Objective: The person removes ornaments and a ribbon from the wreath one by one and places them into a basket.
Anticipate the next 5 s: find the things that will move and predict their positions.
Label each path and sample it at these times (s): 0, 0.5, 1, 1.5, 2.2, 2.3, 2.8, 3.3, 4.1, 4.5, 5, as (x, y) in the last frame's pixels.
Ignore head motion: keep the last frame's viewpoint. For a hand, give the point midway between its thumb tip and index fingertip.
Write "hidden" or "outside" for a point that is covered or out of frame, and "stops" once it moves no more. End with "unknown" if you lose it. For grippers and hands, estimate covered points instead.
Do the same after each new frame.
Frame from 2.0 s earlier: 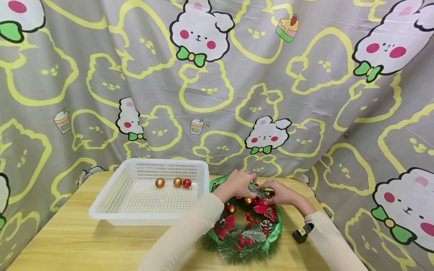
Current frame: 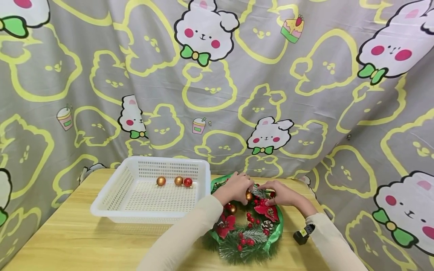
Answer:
small gold ball ornament: (249, 196) (247, 189) (243, 184) (241, 175) (223, 166) (218, 164) (200, 160) (188, 161) (175, 166) (174, 167) (173, 174)
left hand: (250, 199) (248, 192) (244, 186) (241, 178) (223, 167) (218, 166) (199, 161) (186, 162) (174, 167) (174, 169) (172, 176)

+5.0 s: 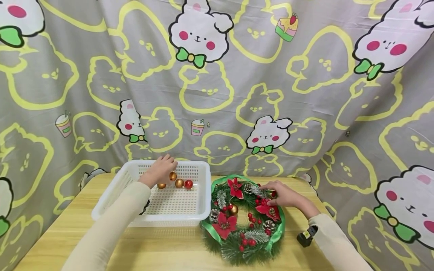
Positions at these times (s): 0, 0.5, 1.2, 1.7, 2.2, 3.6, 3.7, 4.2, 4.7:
left hand: (172, 178) (172, 180) (170, 183) (169, 183) (169, 183) (192, 170) (197, 171) (217, 177) (231, 189)

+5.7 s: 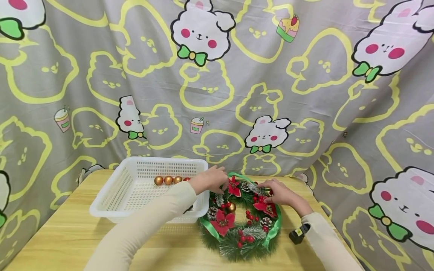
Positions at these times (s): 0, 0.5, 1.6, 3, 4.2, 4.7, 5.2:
small gold ball ornament: (231, 207) (231, 207) (231, 204) (226, 191) (193, 176) (191, 178) (195, 177)
left hand: (223, 195) (221, 192) (224, 191) (221, 178) (190, 162) (187, 165) (191, 166)

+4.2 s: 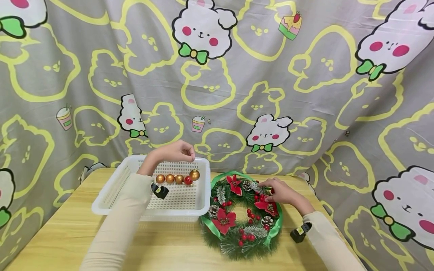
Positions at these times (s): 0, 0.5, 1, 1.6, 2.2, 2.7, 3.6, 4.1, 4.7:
left hand: (192, 161) (188, 164) (193, 165) (195, 169) (194, 172) (194, 177) (191, 178) (194, 172) (209, 167)

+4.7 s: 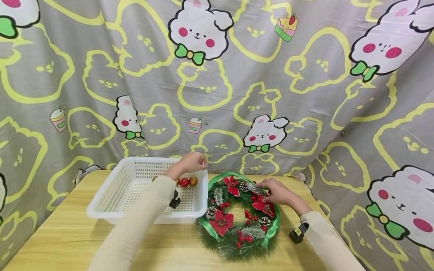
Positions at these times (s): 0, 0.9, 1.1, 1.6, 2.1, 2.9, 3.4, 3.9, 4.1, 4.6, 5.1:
green satin ribbon: (233, 174) (233, 174) (233, 174) (233, 174) (241, 178) (240, 179) (240, 172) (240, 165) (241, 163) (238, 158) (227, 162)
left hand: (206, 168) (231, 170) (235, 170) (239, 173) (240, 179) (233, 176) (237, 172) (240, 164) (241, 162) (236, 158) (225, 162)

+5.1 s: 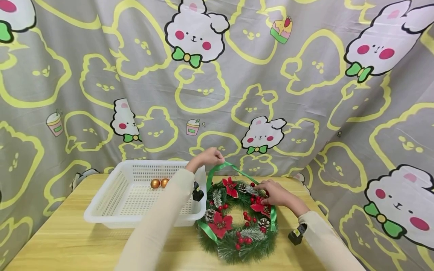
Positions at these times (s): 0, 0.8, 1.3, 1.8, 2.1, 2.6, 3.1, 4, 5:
green satin ribbon: (224, 163) (225, 156) (227, 150) (227, 143) (227, 140) (225, 137) (209, 143) (172, 130) (135, 126)
left hand: (223, 164) (222, 156) (226, 150) (225, 143) (226, 140) (224, 136) (208, 142) (171, 129) (133, 125)

